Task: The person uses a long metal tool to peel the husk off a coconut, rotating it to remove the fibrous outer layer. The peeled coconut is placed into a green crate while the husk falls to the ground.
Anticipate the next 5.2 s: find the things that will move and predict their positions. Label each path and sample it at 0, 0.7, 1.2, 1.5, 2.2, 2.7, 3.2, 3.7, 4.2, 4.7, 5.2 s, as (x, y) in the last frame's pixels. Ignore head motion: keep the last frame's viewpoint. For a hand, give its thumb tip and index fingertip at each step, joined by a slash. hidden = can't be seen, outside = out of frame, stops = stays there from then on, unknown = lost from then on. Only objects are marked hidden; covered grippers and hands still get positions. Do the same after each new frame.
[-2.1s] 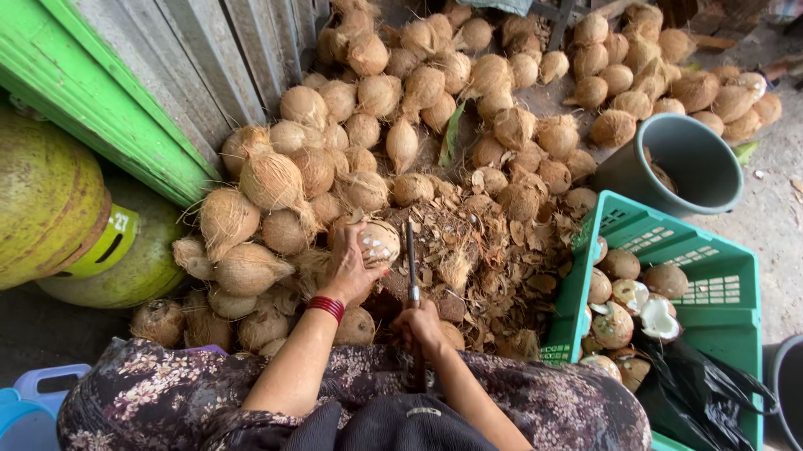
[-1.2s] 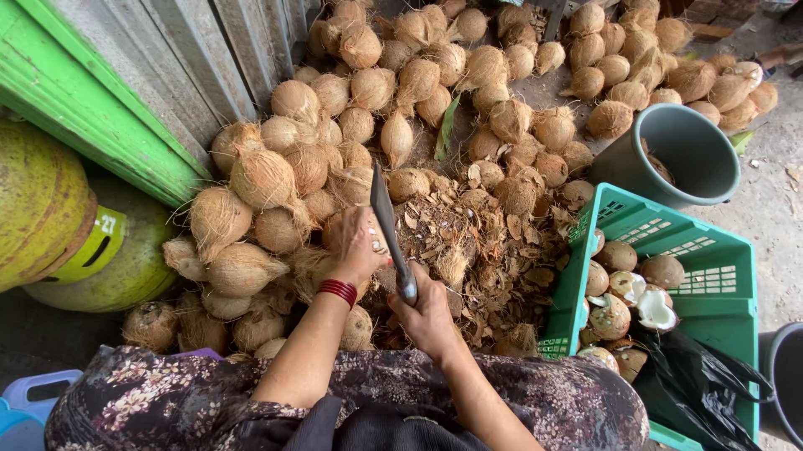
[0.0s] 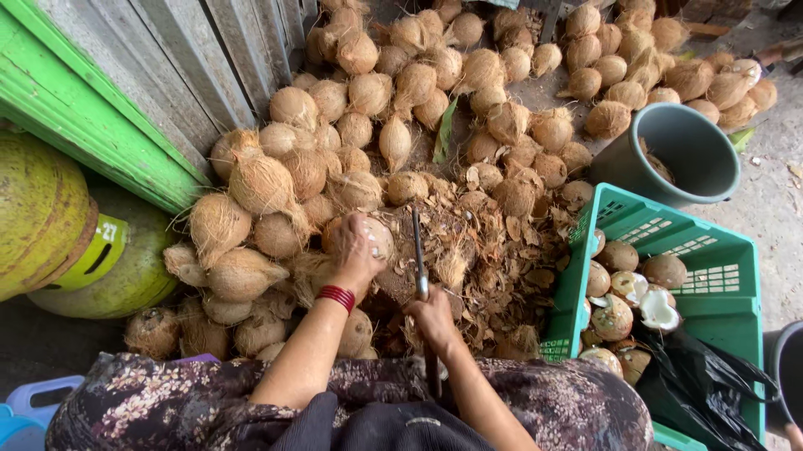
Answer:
long metal machete: (422, 278) (416, 261) (412, 284) (402, 280) (415, 282) (420, 281) (419, 281) (413, 291) (416, 275) (421, 277) (424, 277)
left hand: (384, 262)/(368, 207) (384, 266)/(362, 216) (375, 265)/(371, 216) (374, 273)/(369, 219) (390, 264)/(366, 208) (389, 267)/(369, 214) (389, 273)/(370, 209) (386, 275)/(380, 209) (376, 268)/(389, 215) (380, 271)/(381, 211) (396, 278)/(397, 232)
right hand: (408, 304)/(413, 299) (399, 299)/(409, 296) (402, 308)/(410, 306) (393, 311)/(398, 300) (402, 308)/(407, 304) (405, 303)/(404, 297) (403, 302)/(406, 296) (402, 318)/(408, 315) (403, 300)/(406, 298) (407, 306)/(410, 299) (403, 308)/(407, 300)

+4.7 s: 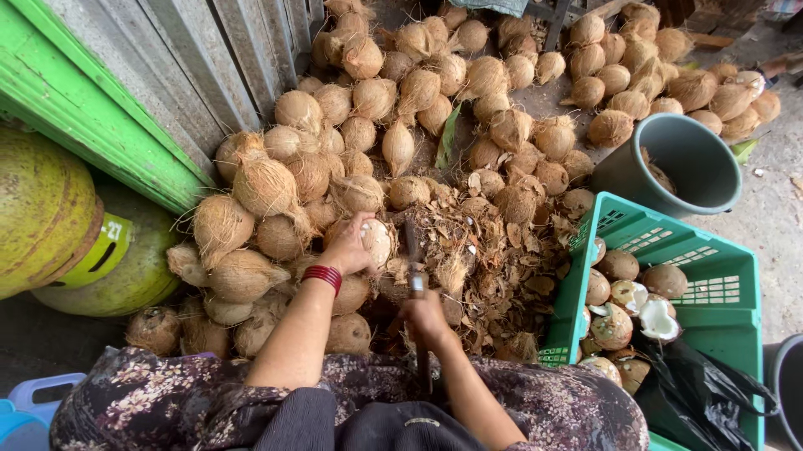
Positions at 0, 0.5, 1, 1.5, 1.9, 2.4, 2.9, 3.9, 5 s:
long metal machete: (417, 281) (420, 281) (411, 287) (408, 260) (417, 282) (416, 276) (425, 290) (411, 285) (416, 289)
partly peeled coconut: (370, 243) (380, 250) (374, 242) (369, 245) (381, 259) (364, 233) (371, 251) (365, 256) (372, 251)
left hand: (376, 275)/(377, 215) (392, 282)/(393, 236) (377, 273)/(382, 216) (375, 278)/(371, 225) (387, 281)/(383, 224) (380, 271)/(360, 215) (382, 281)/(371, 221) (376, 291)/(365, 229) (379, 277)/(368, 221)

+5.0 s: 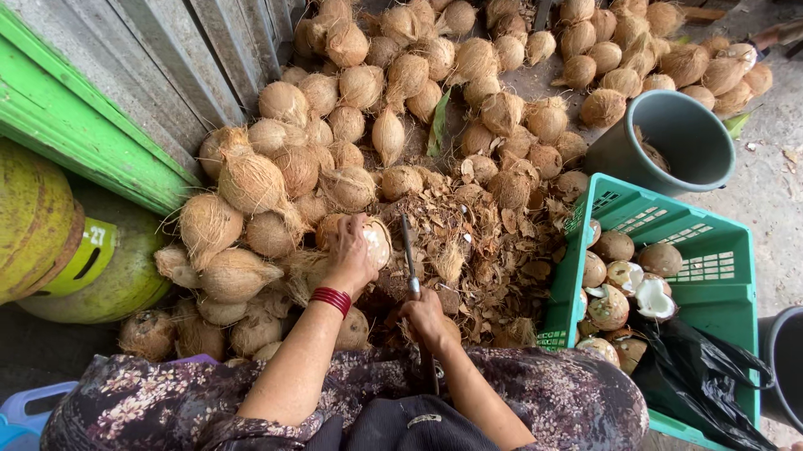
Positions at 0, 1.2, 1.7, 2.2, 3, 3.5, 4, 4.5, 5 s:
long metal machete: (413, 282) (392, 274) (405, 291) (403, 273) (377, 262) (403, 272) (397, 277) (403, 269) (402, 260)
left hand: (375, 270)/(363, 214) (365, 263)/(365, 227) (373, 274)/(359, 233) (351, 257)/(357, 220) (360, 272)/(356, 233) (369, 275)/(342, 220) (357, 273)/(351, 219) (357, 265)/(348, 216) (361, 270)/(344, 217)
right hand: (398, 304)/(403, 299) (383, 315)/(387, 309) (392, 315)/(397, 309) (391, 298)/(391, 294) (383, 317)/(385, 311) (392, 305)/(398, 302) (382, 309)/(389, 303) (391, 302)/(395, 301) (388, 298)/(396, 294)

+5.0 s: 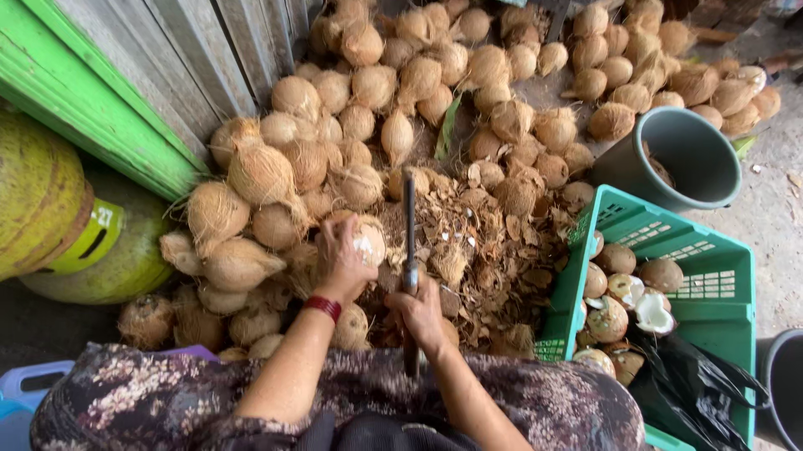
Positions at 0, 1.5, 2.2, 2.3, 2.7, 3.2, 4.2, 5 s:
long metal machete: (409, 261) (415, 265) (405, 278) (398, 286) (400, 286) (407, 264) (397, 286) (407, 254)
left hand: (366, 268)/(352, 215) (372, 278)/(354, 218) (374, 276)/(356, 221) (374, 276)/(355, 220) (376, 275)/(355, 221) (379, 272)/(339, 219) (381, 271)/(348, 211) (376, 272)/(370, 213)
right hand: (393, 298)/(401, 294) (392, 297)/(400, 298) (385, 305)/(394, 300) (380, 309)/(388, 304) (381, 308)/(385, 306) (390, 300)/(397, 299) (385, 316)/(393, 311) (398, 300)/(405, 299)

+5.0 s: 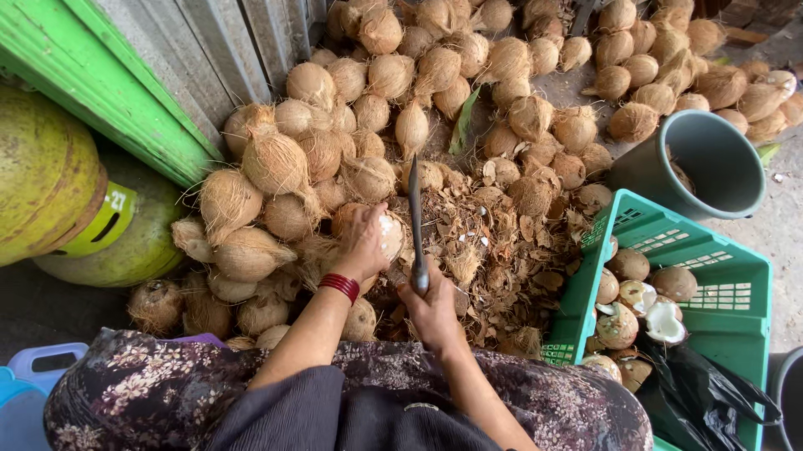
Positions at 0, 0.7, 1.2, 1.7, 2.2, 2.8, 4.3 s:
long metal machete: (418, 251) (412, 278) (410, 279) (402, 274) (415, 261) (416, 250) (426, 257)
left hand: (385, 267)/(381, 207) (385, 265)/(378, 205) (388, 265)/(373, 205) (371, 268)/(377, 207) (368, 251)/(370, 197) (374, 244)/(380, 203) (372, 259)/(370, 214)
right hand: (406, 296)/(413, 295) (400, 301)/(404, 296) (389, 304)/(393, 303) (400, 302)/(401, 298) (405, 301)/(408, 300) (403, 291)/(409, 290) (403, 295)/(409, 293)

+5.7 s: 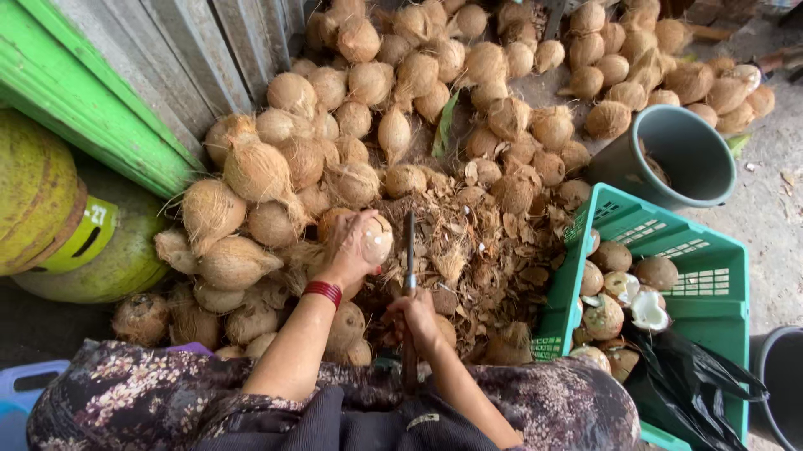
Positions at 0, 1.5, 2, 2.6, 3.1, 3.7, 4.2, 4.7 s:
long metal machete: (410, 278) (398, 283) (398, 275) (393, 277) (405, 278) (416, 272) (405, 270) (422, 273)
left hand: (380, 263)/(373, 207) (360, 261)/(365, 205) (366, 264)/(369, 210) (369, 256)/(364, 200) (378, 274)/(376, 211) (384, 265)/(365, 209) (389, 269)/(365, 211) (386, 265)/(356, 208)
right hand: (391, 301)/(395, 299) (378, 304)/(381, 303) (375, 303)/(383, 300) (377, 303)/(382, 299) (393, 309)/(398, 304) (403, 302)/(408, 296) (395, 303)/(399, 294) (403, 296)/(409, 294)

